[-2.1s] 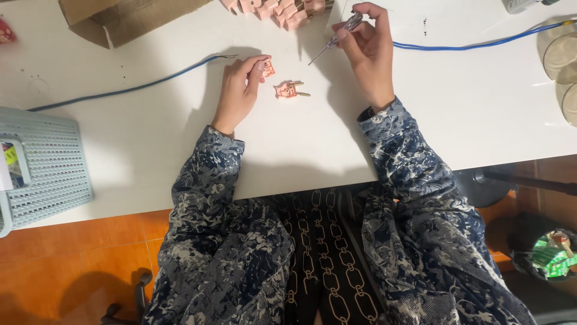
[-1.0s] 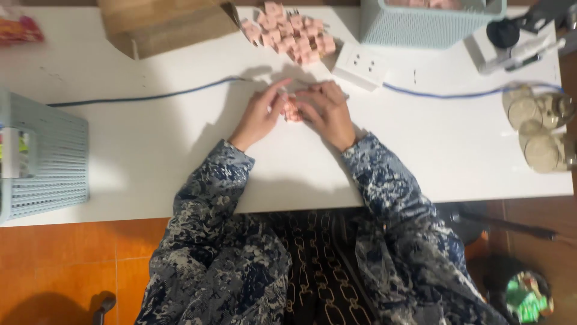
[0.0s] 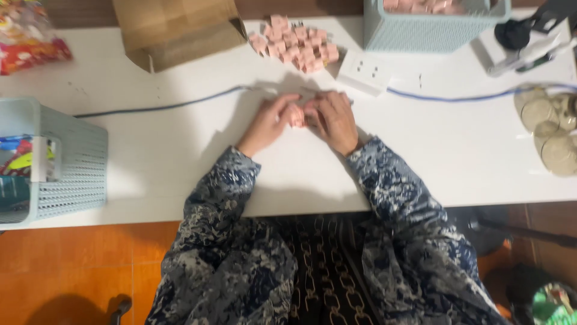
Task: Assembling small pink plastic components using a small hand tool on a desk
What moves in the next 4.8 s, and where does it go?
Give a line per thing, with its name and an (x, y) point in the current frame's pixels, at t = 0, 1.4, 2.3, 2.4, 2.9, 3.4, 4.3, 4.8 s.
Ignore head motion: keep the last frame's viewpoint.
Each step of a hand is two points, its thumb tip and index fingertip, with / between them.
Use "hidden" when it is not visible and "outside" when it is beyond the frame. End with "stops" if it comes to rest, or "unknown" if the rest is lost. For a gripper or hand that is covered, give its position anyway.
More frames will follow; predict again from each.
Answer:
pink plug shell half: hidden (276, 106) (276, 106) (274, 106) (274, 105) (282, 111) (296, 124) (297, 124)
pink plug shell half: (297, 118) (297, 118) (297, 118) (297, 118) (299, 124) (303, 103) stops
left hand: (292, 108)/(300, 99) (349, 266)/(345, 260) (286, 120)/(285, 98) (283, 116)/(276, 90) (279, 112)/(273, 91) (285, 119)/(279, 103) (295, 131)/(294, 120) (296, 134)/(295, 118)
right hand: (306, 110)/(310, 110) (318, 113)/(324, 109) (316, 113)/(319, 109) (314, 124)/(313, 117) (303, 137)/(305, 134) (307, 116)/(309, 111) (301, 120)/(301, 114) (308, 119)/(305, 108)

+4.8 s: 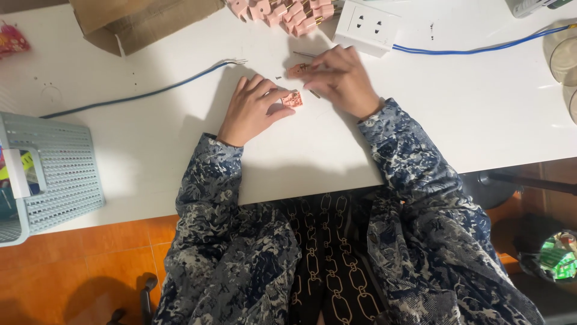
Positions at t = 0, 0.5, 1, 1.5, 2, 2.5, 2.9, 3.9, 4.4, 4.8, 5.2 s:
brass plug pin: (315, 94) (312, 92) (305, 91) (300, 91) (297, 94) (295, 95) (301, 98) stops
brass plug pin: hidden (308, 65) (308, 65) (308, 65) (308, 65) (308, 65) (308, 65) (304, 69) (302, 73) (301, 75) (299, 79)
left hand: (293, 111)/(289, 93) (295, 96)/(295, 92) (297, 98)/(296, 95) (295, 96)/(290, 96) (292, 95)/(288, 96) (293, 100)/(286, 90) (296, 110)/(292, 91) (298, 74)/(297, 59) (299, 80)/(293, 84) (299, 82)/(297, 79) (298, 83)/(297, 81)
right hand: (304, 92)/(300, 80) (313, 90)/(316, 87) (304, 92)/(304, 89) (304, 91)/(301, 89) (300, 95)/(298, 92) (298, 97)/(296, 93) (302, 89)/(301, 85) (305, 73)/(307, 68) (304, 83)/(303, 79) stops

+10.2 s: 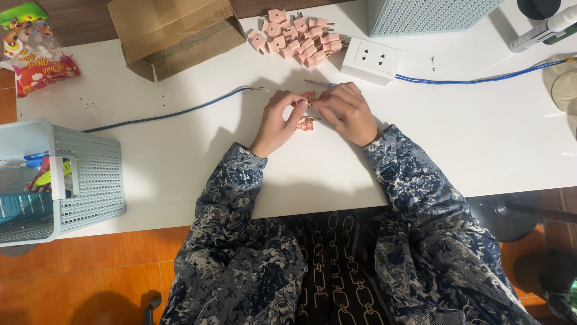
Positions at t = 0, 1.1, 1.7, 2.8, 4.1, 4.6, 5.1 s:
brass plug pin: (310, 103) (311, 103) (312, 103) (314, 102) (310, 123) hidden hidden
left hand: (303, 103)/(306, 104) (306, 104)/(308, 103) (306, 103)/(309, 102) (303, 106)/(302, 100) (303, 129)/(301, 118) (308, 130)/(305, 125) (306, 130)/(304, 127)
right hand: (315, 107)/(314, 104) (314, 106)/(314, 102) (315, 105)/(315, 102) (314, 105)/(314, 100) (314, 125)/(309, 122) (314, 127)/(313, 127) (315, 127)/(314, 128)

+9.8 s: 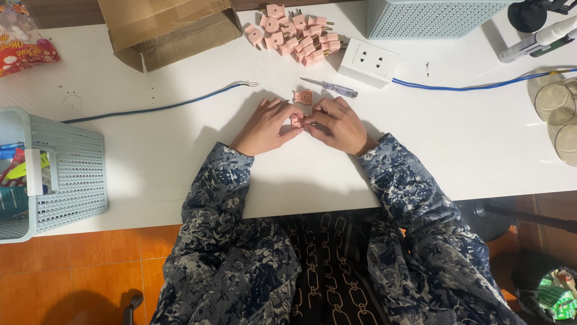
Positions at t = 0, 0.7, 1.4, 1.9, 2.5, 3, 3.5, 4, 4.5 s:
left hand: (299, 130)/(301, 117) (300, 130)/(300, 117) (300, 131)/(301, 117) (300, 131)/(301, 118) (299, 131)/(300, 118) (300, 131)/(300, 118) (300, 131)/(302, 117) (253, 88)/(251, 78) (253, 89)/(247, 87)
right hand: (306, 125)/(307, 121) (305, 125)/(307, 120) (306, 125)/(307, 120) (306, 126)/(307, 120) (305, 127)/(307, 122) (306, 126)/(307, 121) (305, 128)/(308, 122) (313, 128)/(314, 107) (305, 128)/(309, 108)

